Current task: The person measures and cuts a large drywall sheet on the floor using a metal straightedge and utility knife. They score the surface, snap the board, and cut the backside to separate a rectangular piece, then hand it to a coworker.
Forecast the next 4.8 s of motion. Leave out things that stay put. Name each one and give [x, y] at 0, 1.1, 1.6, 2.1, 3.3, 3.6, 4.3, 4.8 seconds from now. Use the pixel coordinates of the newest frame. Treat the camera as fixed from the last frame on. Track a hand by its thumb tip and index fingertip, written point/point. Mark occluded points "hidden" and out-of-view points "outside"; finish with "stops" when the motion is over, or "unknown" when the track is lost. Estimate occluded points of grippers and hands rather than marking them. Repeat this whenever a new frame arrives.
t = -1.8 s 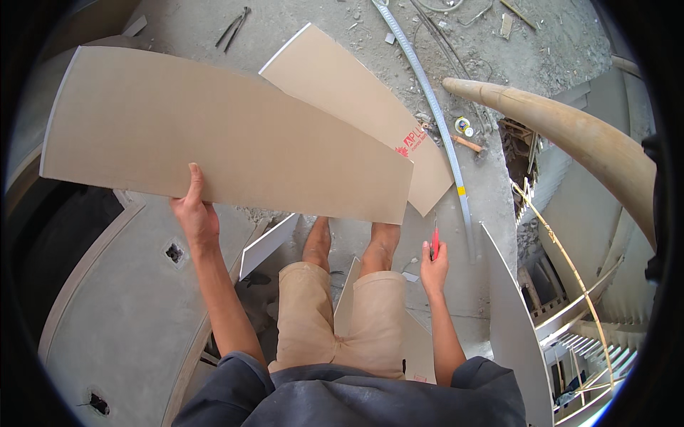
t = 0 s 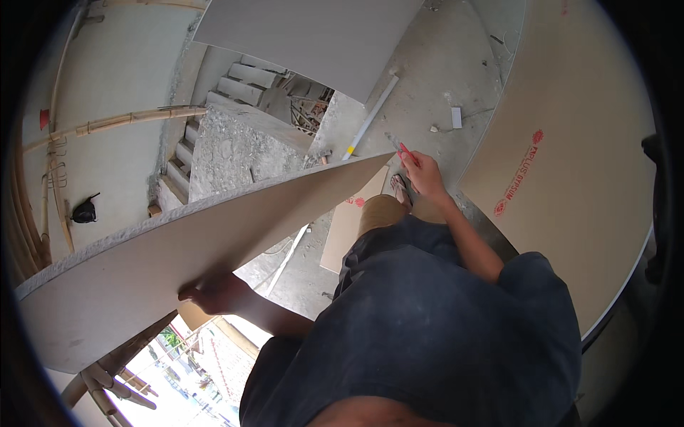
long narrow drywall piece: [192, 251] [245, 167] [323, 96] [398, 24] hidden hidden hidden hidden
red utility knife: [403, 149] [448, 133] [486, 108] [495, 68] hidden hidden hidden hidden
left hand: [179, 292]/[177, 267] [76, 250]/[71, 217] unknown
right hand: [396, 157]/[396, 171] [446, 138]/[443, 144] [485, 110]/[479, 120] [485, 52]/[483, 56] unknown

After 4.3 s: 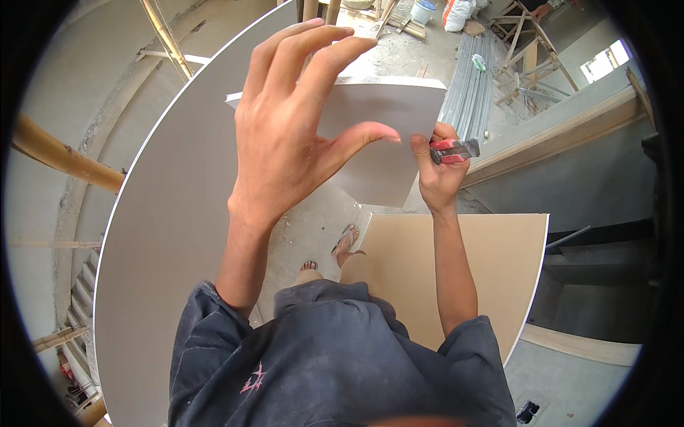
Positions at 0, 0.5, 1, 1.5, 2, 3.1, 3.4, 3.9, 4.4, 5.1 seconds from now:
long narrow drywall piece: [358, 123] [415, 110] [451, 62] [466, 33] [476, 11] outside outside outside outside outside
red utility knife: [451, 152] [491, 97] [483, 64] [475, 41] [481, 63] [488, 6] [495, 4] [506, 1] outside [518, 8]
left hand: [369, 117]/[350, 61] [463, 78]/[450, 69] [459, 59]/[452, 52] [459, 35]/[453, 31] outside outside outside/[436, 2] outside outside outside
right hand: [412, 133]/[416, 123] [485, 95]/[478, 97] [482, 66]/[475, 68] [475, 38]/[471, 40] [477, 57]/[473, 62] [486, 1]/[484, 3] outside/[491, 1] outside outside [515, 5]/[515, 8]

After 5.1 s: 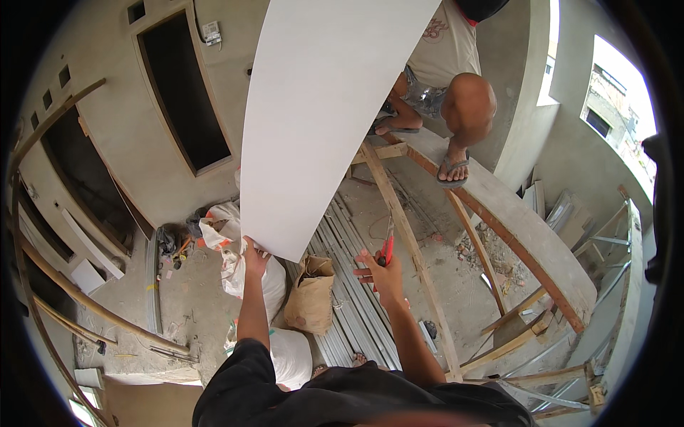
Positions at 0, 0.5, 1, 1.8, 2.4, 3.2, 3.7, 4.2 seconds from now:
long narrow drywall piece: [321, 101] [477, 167] stops
red utility knife: [387, 248] [399, 304] [380, 344] [358, 147] [358, 137] hidden hidden hidden
left hand: [243, 236]/[255, 236] [332, 306]/[335, 315] [311, 372]/[305, 373] [279, 383]/[276, 391] [290, 364]/[287, 369] [318, 375]/[313, 372] [355, 399]/[351, 394] [311, 395]/[306, 393]
right hand: [365, 249]/[374, 259] [384, 304]/[383, 309] [369, 339]/[368, 341] [349, 160]/[358, 151] [359, 161]/[392, 146] unknown

